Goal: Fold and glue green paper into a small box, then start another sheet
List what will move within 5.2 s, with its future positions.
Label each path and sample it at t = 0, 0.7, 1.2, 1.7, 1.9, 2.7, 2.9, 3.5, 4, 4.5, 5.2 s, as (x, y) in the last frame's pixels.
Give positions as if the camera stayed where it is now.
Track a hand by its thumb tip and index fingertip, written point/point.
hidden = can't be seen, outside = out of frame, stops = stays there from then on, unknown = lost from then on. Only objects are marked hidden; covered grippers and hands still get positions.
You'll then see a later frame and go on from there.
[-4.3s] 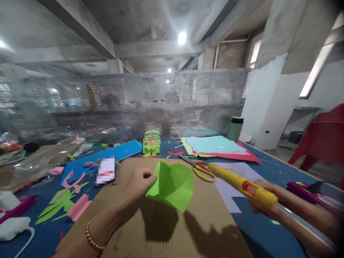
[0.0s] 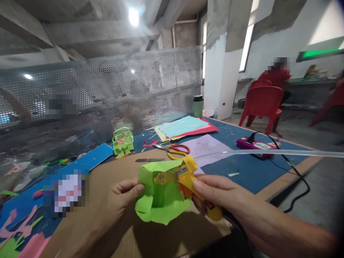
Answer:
green folded paper box: (163, 196) (164, 197) (164, 196) (165, 197) (164, 197) (165, 199) (165, 199) (159, 190) (155, 187) (158, 195) (156, 226)
yellow hot glue gun: (186, 181) (185, 180) (186, 179) (188, 180) (187, 179) (186, 180) (188, 180) (204, 179) (232, 141) (215, 152) (222, 158)
left hand: (147, 186)/(147, 187) (147, 186)/(146, 187) (147, 187)/(146, 188) (147, 186)/(147, 186) (148, 186)/(147, 185) (148, 186)/(148, 186) (148, 185)/(148, 187) (145, 181)/(141, 186) (140, 178)/(135, 182) (139, 180)/(135, 184) (143, 197)/(147, 199)
right hand: (188, 180)/(200, 205) (188, 180)/(196, 207) (188, 181)/(194, 206) (189, 180)/(200, 206) (190, 179)/(199, 206) (190, 181)/(198, 206) (191, 181)/(200, 208) (210, 184)/(203, 194) (229, 146)/(229, 151) (196, 154)/(193, 154) (152, 189)/(152, 191)

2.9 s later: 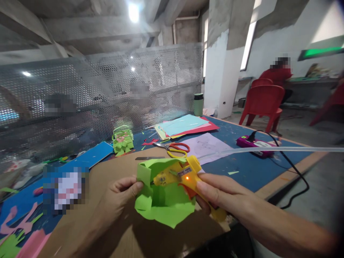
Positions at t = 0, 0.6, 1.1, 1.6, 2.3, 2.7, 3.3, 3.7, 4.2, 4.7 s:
green folded paper box: (165, 196) (159, 188) (155, 185) (158, 193) (155, 223) (159, 229) (157, 233) (150, 244) (152, 241) (149, 245)
yellow hot glue gun: (188, 178) (204, 177) (232, 139) (215, 150) (222, 156) stops
left hand: (148, 183)/(147, 184) (145, 179)/(141, 183) (140, 175)/(135, 180) (139, 178)/(135, 182) (143, 194)/(147, 196) (141, 199)/(150, 198) (140, 204)/(143, 212) (137, 213)/(148, 218) (136, 207)/(135, 217) (135, 207)/(126, 221)
right hand: (191, 178)/(200, 206) (211, 182)/(203, 192) (230, 144)/(229, 149) (196, 153)/(193, 152) (151, 187)/(152, 188) (154, 191)/(153, 197) (157, 195)/(157, 200) (153, 202)/(154, 206) (152, 202)/(155, 204) (149, 205)/(155, 204)

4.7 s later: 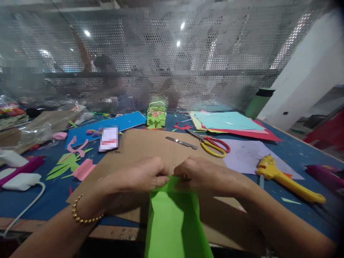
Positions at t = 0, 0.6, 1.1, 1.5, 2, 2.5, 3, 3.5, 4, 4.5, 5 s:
green folded paper box: (175, 221) (192, 201) (179, 177) (187, 194) (185, 192) (187, 193) (186, 193) (189, 194) (189, 194) (179, 195) (176, 194)
left hand: (167, 182)/(158, 190) (170, 170)/(164, 180) (170, 165)/(168, 162) (178, 164)/(179, 157) (179, 168)/(175, 166) (167, 177)/(180, 176) (164, 182)/(179, 178) (177, 175)/(181, 179) (169, 169)/(175, 170) (172, 168)/(170, 177) (172, 169)/(171, 175)
right hand: (179, 186)/(185, 188) (181, 150)/(185, 159) (197, 161)/(191, 162) (189, 162)/(182, 165) (221, 176)/(216, 181) (212, 197)/(194, 190) (206, 199)/(193, 190) (188, 157)/(186, 162) (177, 163)/(175, 167) (173, 162)/(172, 164) (175, 168)/(177, 174)

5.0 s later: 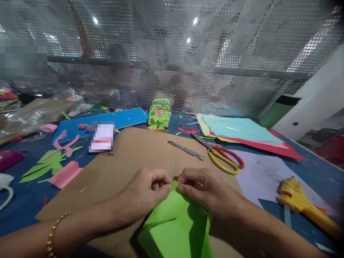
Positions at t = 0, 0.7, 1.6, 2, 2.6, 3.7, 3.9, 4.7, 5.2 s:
green folded paper box: (176, 225) (174, 227) (170, 227) (173, 228) (171, 229) (170, 233) (171, 235) (175, 242) (177, 242)
left hand: (173, 187)/(171, 195) (171, 190)/(168, 201) (169, 190)/(172, 197) (174, 190)/(172, 198) (169, 192)/(168, 200) (171, 193)/(169, 201) (171, 193)/(169, 204) (176, 202)/(169, 207) (173, 199)/(165, 210)
right hand: (177, 187)/(179, 193) (176, 185)/(175, 188) (179, 186)/(174, 195) (181, 186)/(174, 196) (175, 186)/(177, 195) (177, 180)/(187, 197) (175, 193)/(181, 203) (175, 197)/(188, 208) (173, 197)/(184, 208)

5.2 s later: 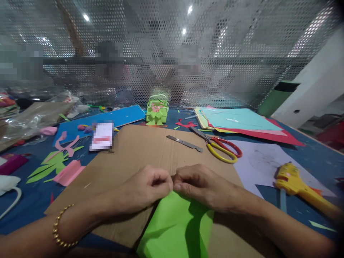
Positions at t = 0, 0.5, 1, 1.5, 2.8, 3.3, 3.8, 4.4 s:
green folded paper box: (177, 226) (184, 230) (184, 184) (184, 198) (178, 204) (176, 208) stops
left hand: (172, 189)/(165, 199) (177, 196)/(170, 203) (168, 154)/(160, 161) (176, 174)/(168, 186) (178, 171)/(174, 184) (177, 173)/(169, 186) (175, 172)/(171, 186) (176, 169)/(170, 184)
right hand: (172, 187)/(183, 197) (174, 189)/(186, 204) (186, 154)/(188, 161) (180, 166)/(190, 175) (178, 168)/(181, 173) (179, 171)/(177, 178) (180, 173)/(168, 174) (180, 173)/(172, 178)

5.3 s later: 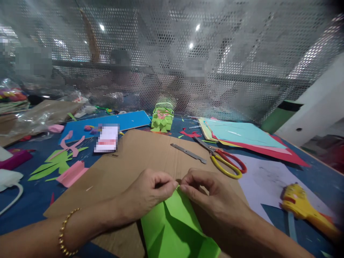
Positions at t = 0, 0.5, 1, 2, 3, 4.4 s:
green folded paper box: (175, 228) (175, 230) (174, 231) (173, 231) (175, 233) (175, 235)
left hand: (178, 183)/(163, 196) (178, 186)/(172, 201) (181, 185)/(166, 200) (174, 185)/(170, 197) (178, 184)/(168, 198) (181, 185)/(165, 198)
right hand: (180, 186)/(185, 196) (180, 185)/(185, 195) (181, 189)/(186, 197) (185, 189)/(181, 193) (188, 200)/(187, 209) (191, 202)/(191, 217)

